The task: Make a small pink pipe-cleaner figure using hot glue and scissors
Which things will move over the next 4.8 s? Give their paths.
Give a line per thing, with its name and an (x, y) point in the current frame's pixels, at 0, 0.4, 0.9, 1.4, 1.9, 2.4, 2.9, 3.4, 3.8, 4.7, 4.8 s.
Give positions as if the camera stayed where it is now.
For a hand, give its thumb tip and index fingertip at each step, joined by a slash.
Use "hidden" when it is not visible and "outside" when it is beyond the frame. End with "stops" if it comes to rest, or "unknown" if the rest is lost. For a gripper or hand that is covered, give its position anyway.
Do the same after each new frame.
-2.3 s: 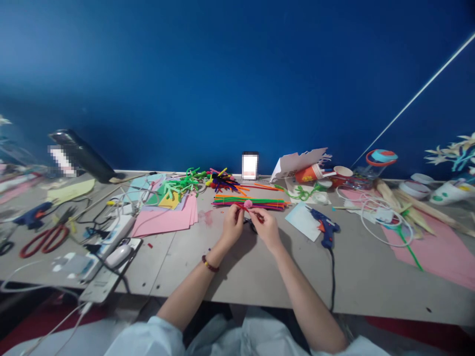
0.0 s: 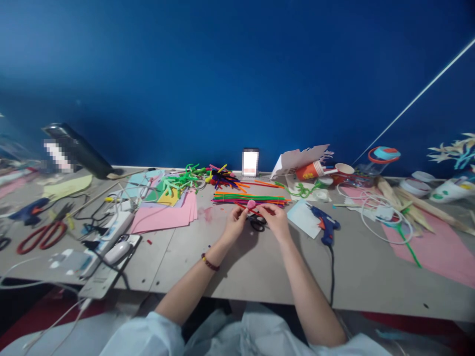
left hand: (251, 208)/(248, 216) (252, 212)/(251, 214) (251, 210)/(250, 215) (243, 204)/(242, 212) (242, 208)/(244, 211) (246, 206)/(246, 211) (252, 209)/(249, 215) (243, 204)/(241, 213) stops
right hand: (259, 207)/(258, 209) (254, 211)/(253, 211) (254, 212)/(251, 215) (248, 215)/(243, 209) (246, 214)/(244, 216) (250, 212)/(249, 214) (259, 207)/(259, 209) (249, 213)/(247, 213) (247, 215)/(245, 215) (253, 210)/(251, 211) (249, 214)/(247, 214)

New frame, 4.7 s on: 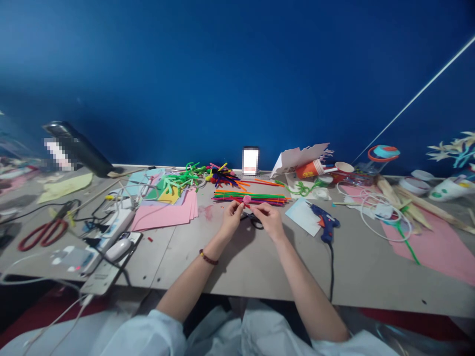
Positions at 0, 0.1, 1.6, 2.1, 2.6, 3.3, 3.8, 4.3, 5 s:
pink and red pipe-cleaner figure: (246, 205) (243, 204) (255, 207) (256, 210) (256, 210) (256, 210) (255, 210) (255, 210) (248, 211)
left hand: (246, 203)/(243, 211) (243, 201)/(240, 210) (254, 212)/(253, 211) (248, 211)/(252, 210) (250, 212)/(253, 210) (249, 212)/(253, 210) (252, 209)/(250, 210) (253, 210)/(251, 208) (250, 208)/(249, 208)

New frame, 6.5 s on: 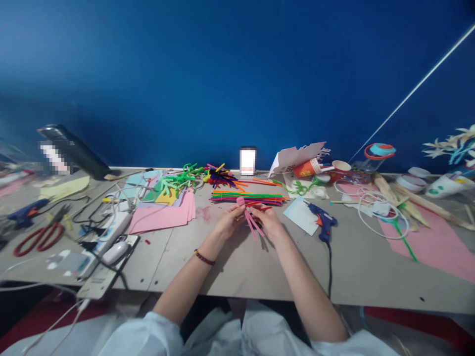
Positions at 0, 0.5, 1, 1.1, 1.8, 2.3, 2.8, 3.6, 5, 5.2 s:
left hand: (246, 207)/(245, 209) (246, 209)/(246, 211) (250, 219)/(247, 222) (251, 220)/(248, 223) (244, 206)/(240, 213) (243, 206)/(239, 209) (247, 210)/(244, 210) stops
right hand: (250, 209)/(250, 208) (250, 210)/(250, 209) (253, 210)/(253, 209) (254, 209)/(253, 209) (248, 212)/(248, 213) (259, 201)/(255, 205) (249, 212)/(247, 208) (254, 209)/(248, 209) stops

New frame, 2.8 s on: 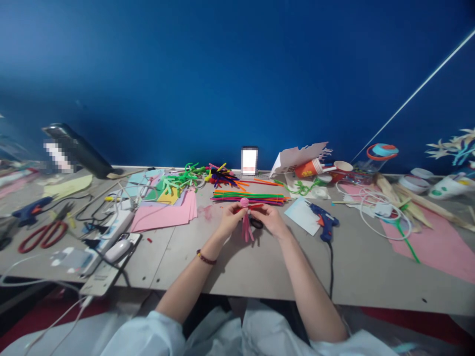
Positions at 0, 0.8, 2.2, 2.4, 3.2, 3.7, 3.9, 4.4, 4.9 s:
left hand: (249, 209)/(246, 210) (248, 208)/(247, 210) (248, 209)/(247, 211) (248, 208)/(247, 209) (249, 213)/(245, 214) (253, 218)/(250, 220) (253, 215)/(250, 216) (247, 207)/(245, 211) (248, 207)/(251, 208)
right hand: (251, 212)/(249, 207) (256, 208)/(250, 209) (255, 209)/(253, 209) stops

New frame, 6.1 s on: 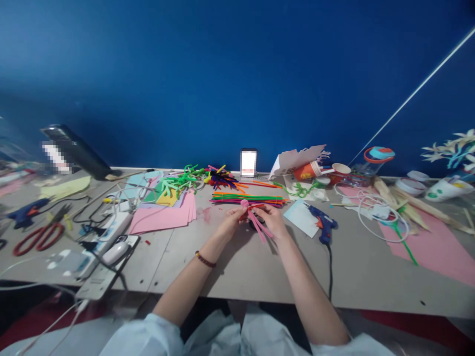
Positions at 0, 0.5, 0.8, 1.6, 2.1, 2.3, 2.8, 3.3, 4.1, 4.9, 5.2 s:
left hand: (248, 209)/(249, 213) (249, 210)/(249, 211) (247, 210)/(247, 211) (251, 217)/(248, 217) (249, 214)/(247, 214) (245, 210)/(244, 211) (247, 210)/(246, 211) (247, 209)/(245, 212) (250, 217)/(244, 221) (243, 208)/(241, 210) (244, 210)/(243, 211)

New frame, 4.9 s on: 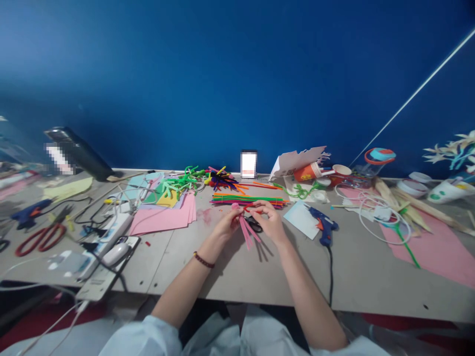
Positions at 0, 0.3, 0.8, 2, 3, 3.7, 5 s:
pink and red pipe-cleaner figure: (240, 215) (242, 216) (243, 215) (243, 218) (245, 225) (240, 216) (246, 218)
left hand: (244, 210)/(241, 212) (244, 211)/(243, 213) (246, 212)/(243, 217) (245, 211)/(240, 215) (255, 227)/(244, 230) (242, 209)/(240, 211) (247, 210)/(242, 220)

